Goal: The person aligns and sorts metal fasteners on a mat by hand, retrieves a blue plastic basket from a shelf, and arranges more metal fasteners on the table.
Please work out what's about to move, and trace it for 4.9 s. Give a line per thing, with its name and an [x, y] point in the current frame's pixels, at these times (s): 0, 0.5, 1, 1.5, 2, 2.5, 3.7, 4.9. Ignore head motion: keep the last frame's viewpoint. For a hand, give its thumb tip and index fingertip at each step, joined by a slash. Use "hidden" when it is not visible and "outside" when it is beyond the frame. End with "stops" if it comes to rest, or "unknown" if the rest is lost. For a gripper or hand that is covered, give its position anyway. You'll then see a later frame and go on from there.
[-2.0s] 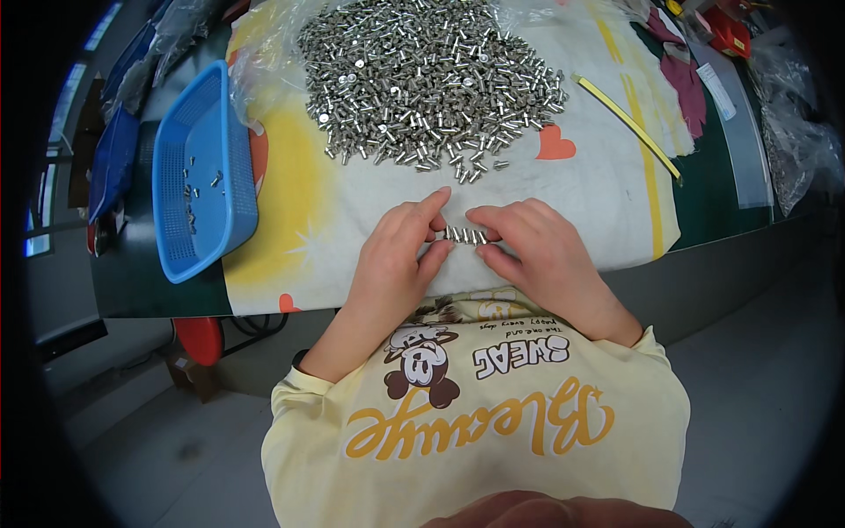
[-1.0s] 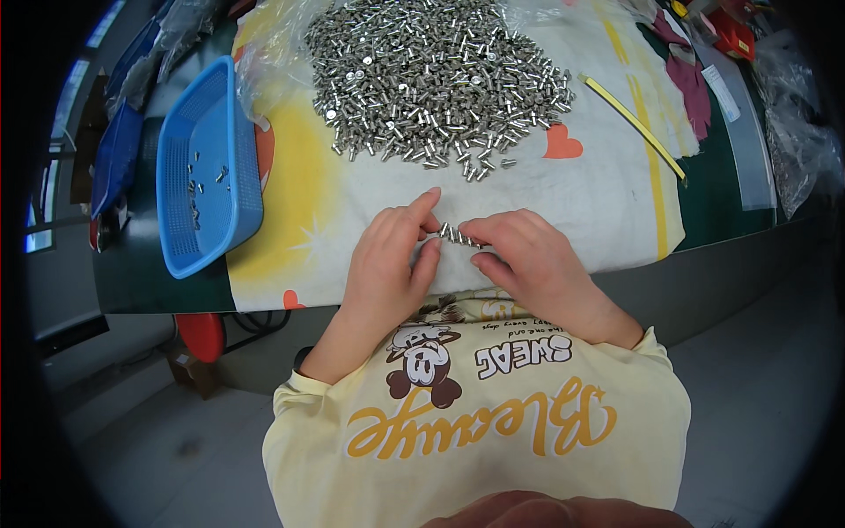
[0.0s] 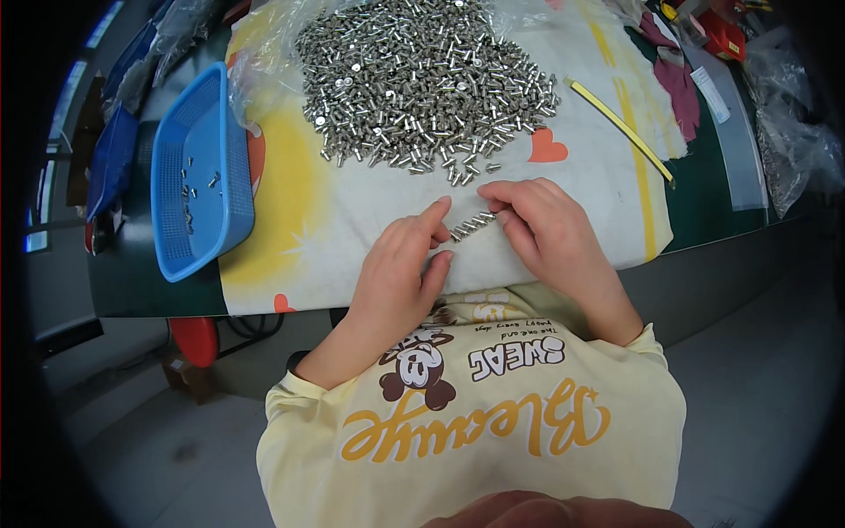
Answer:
bunch of silver screws: [471, 226] [455, 245] [452, 247] [451, 246] [454, 247] [454, 250] [460, 254] [447, 220]
left hand: [440, 257]/[449, 200] [434, 258]/[434, 198] [444, 258]/[449, 204] [440, 259]/[446, 203] [437, 265]/[432, 201] [443, 260]/[441, 211] [448, 261]/[459, 217] [429, 203]/[446, 195]
right hand: [504, 217]/[490, 194] [484, 251]/[470, 223] [474, 254]/[462, 222] [473, 259]/[461, 234] [480, 257]/[466, 229] [473, 256]/[464, 227] [472, 262]/[465, 233] [451, 227]/[455, 198]

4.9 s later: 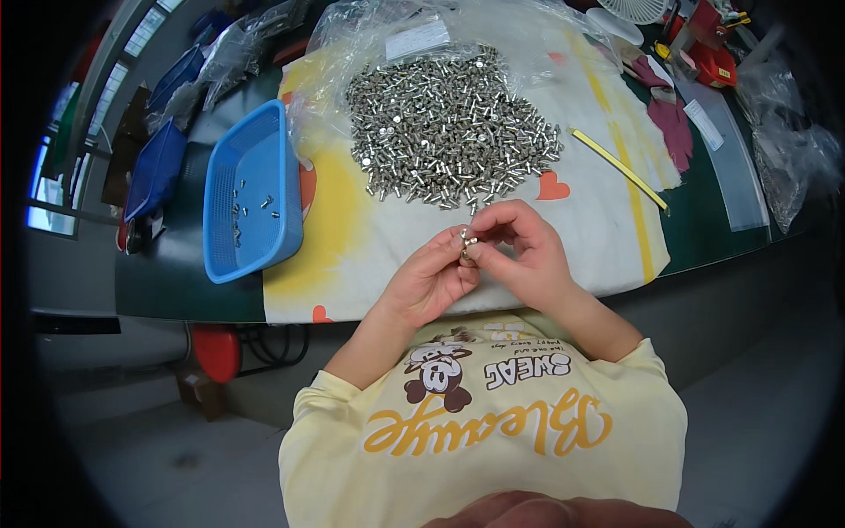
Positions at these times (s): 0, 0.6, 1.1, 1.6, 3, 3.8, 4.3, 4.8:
bunch of silver screws: [469, 244] [276, 212] [260, 199] hidden hidden hidden hidden hidden
bunch of silver screws: hidden [480, 211] [481, 211] [477, 254] [480, 271] [474, 268] [475, 269] [467, 271]
left hand: [455, 233]/[469, 227] [265, 199]/[281, 190] [420, 256]/[413, 223] [468, 268]/[469, 244] [474, 287]/[460, 269] [457, 281]/[463, 237] [457, 283]/[463, 237] [438, 283]/[449, 231]
right hand: [472, 251]/[475, 227] [507, 234]/[499, 214] [495, 233]/[489, 202] [501, 264]/[493, 242] [495, 283]/[485, 265] [493, 283]/[477, 254] [492, 282]/[476, 246] [486, 288]/[466, 251]

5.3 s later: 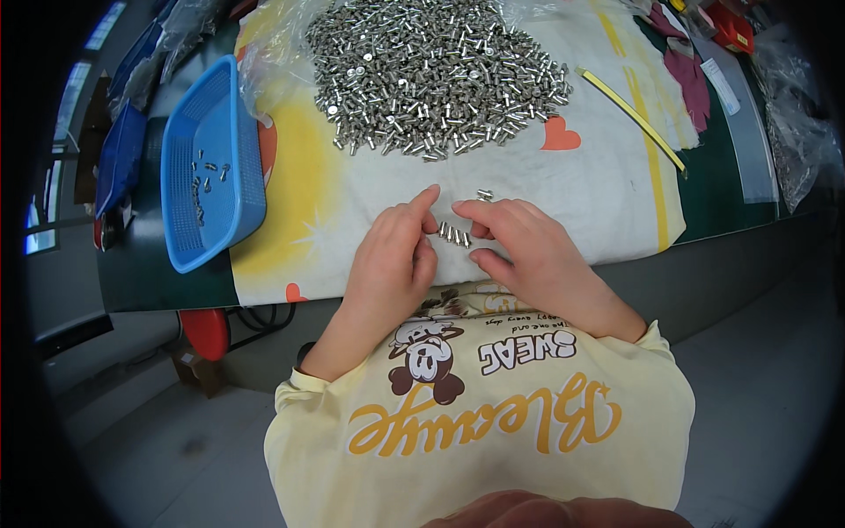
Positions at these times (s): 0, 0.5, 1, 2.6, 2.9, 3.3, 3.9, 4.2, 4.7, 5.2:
bunch of silver screws: [454, 235] [465, 233] [468, 240] [202, 176] hidden hidden hidden hidden hidden hidden
bunch of silver screws: hidden hidden hidden hidden [454, 166] [465, 205] [450, 226] stops
left hand: [416, 246]/[436, 187] [445, 242]/[446, 186] [453, 248]/[454, 193] [285, 157]/[280, 134] [442, 193]/[440, 135] [458, 231]/[458, 190] [451, 242]/[447, 217] [447, 236]/[445, 220] [449, 237]/[452, 205] [437, 237]/[440, 212]
right hand: [482, 256]/[460, 211] [489, 244]/[478, 203] [485, 247]/[475, 209] [512, 164]/[500, 124] [475, 184]/[456, 154] [496, 230]/[489, 203] [488, 230]/[480, 216] [493, 225]/[481, 215] [480, 239]/[467, 220] [481, 233]/[463, 207]

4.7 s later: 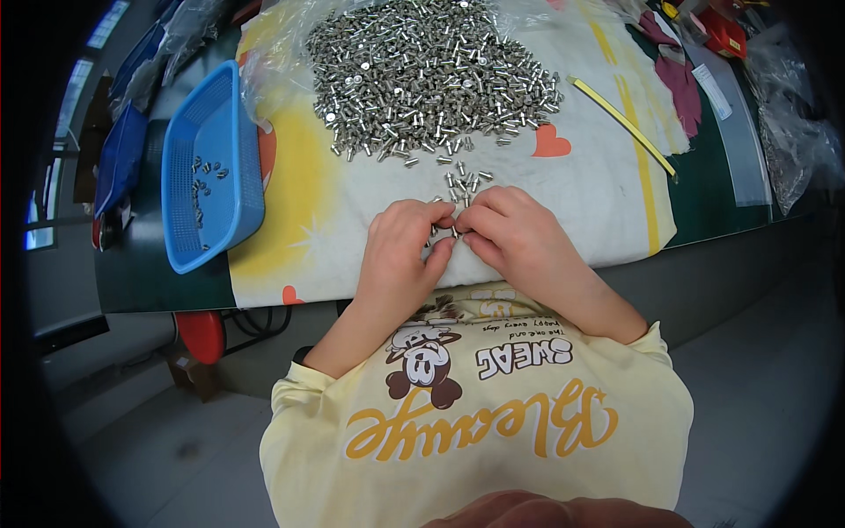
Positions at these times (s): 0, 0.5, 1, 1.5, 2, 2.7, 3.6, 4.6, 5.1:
left hand: [443, 242]/[445, 211] [431, 242]/[435, 218] [441, 242]/[442, 218] [441, 242]/[443, 210] [441, 238]/[444, 202] [448, 239]/[454, 204] [462, 250]/[467, 224] [419, 250]/[418, 199] [442, 241]/[451, 196]
right hand: [473, 244]/[460, 225] [474, 238]/[456, 212] [479, 231]/[471, 218] [490, 239]/[488, 223] [494, 238]/[501, 224] [486, 239]/[490, 225] [475, 247]/[467, 214] [702, 153]/[713, 142] [479, 249]/[471, 219]

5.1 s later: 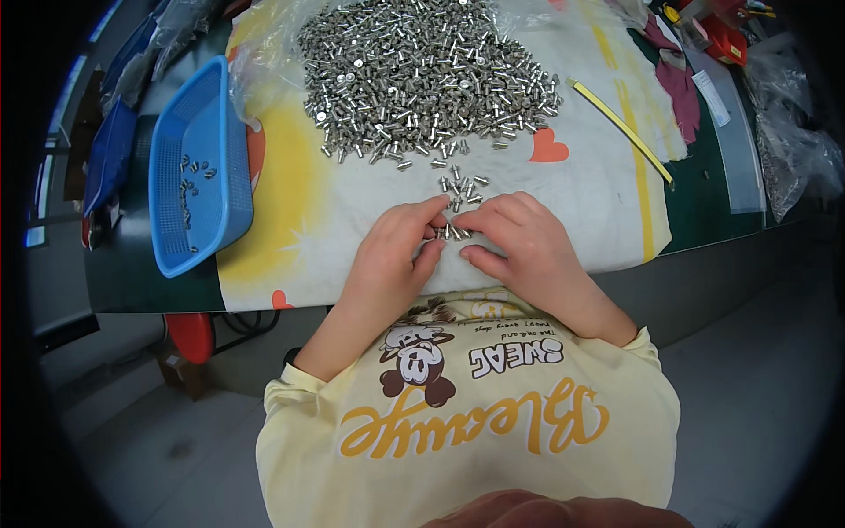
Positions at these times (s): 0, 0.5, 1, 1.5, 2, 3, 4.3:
bunch of silver screws: [453, 232] [456, 236] [445, 236] [436, 230] [460, 231] [453, 230] [436, 244]
left hand: [434, 245]/[444, 200] [426, 233]/[451, 189] [401, 241]/[420, 192] [399, 237]/[420, 188] [434, 253]/[450, 201] [439, 242]/[433, 188] [414, 226]/[441, 214]
right hand: [471, 254]/[464, 224] [470, 249]/[466, 227] [470, 253]/[462, 233] [464, 258]/[454, 228] [488, 244]/[477, 213] [470, 239]/[463, 208] [453, 253]/[446, 231]

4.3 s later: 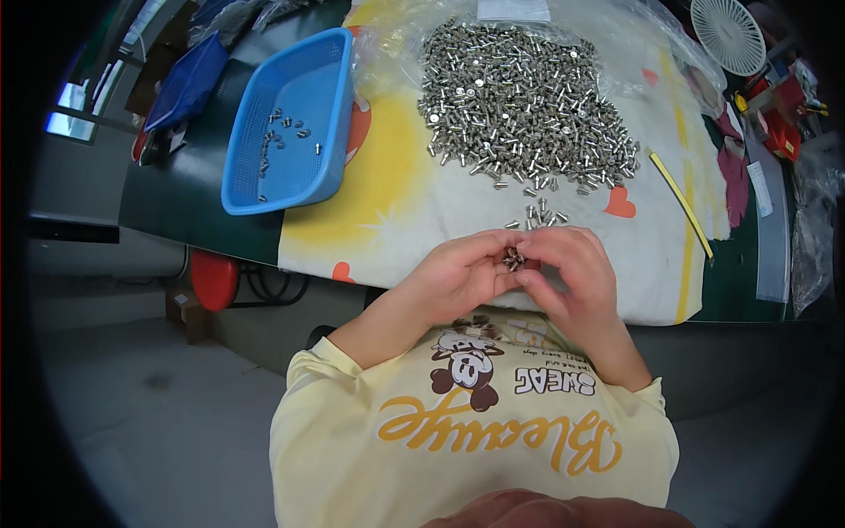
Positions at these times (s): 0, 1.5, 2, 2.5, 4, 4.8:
bunch of silver screws: [543, 215] [535, 256] [536, 258] [530, 258] [524, 268] [531, 270]
left hand: [497, 238]/[523, 234] [512, 266]/[522, 250] [504, 257]/[519, 250] [483, 252]/[516, 229] [505, 274]/[519, 235] [519, 271]/[520, 261]
right hand: [527, 271]/[531, 248] [546, 264]/[551, 253] [550, 271]/[550, 254] [551, 278]/[546, 249] [534, 281]/[536, 247] [533, 278]/[535, 263]

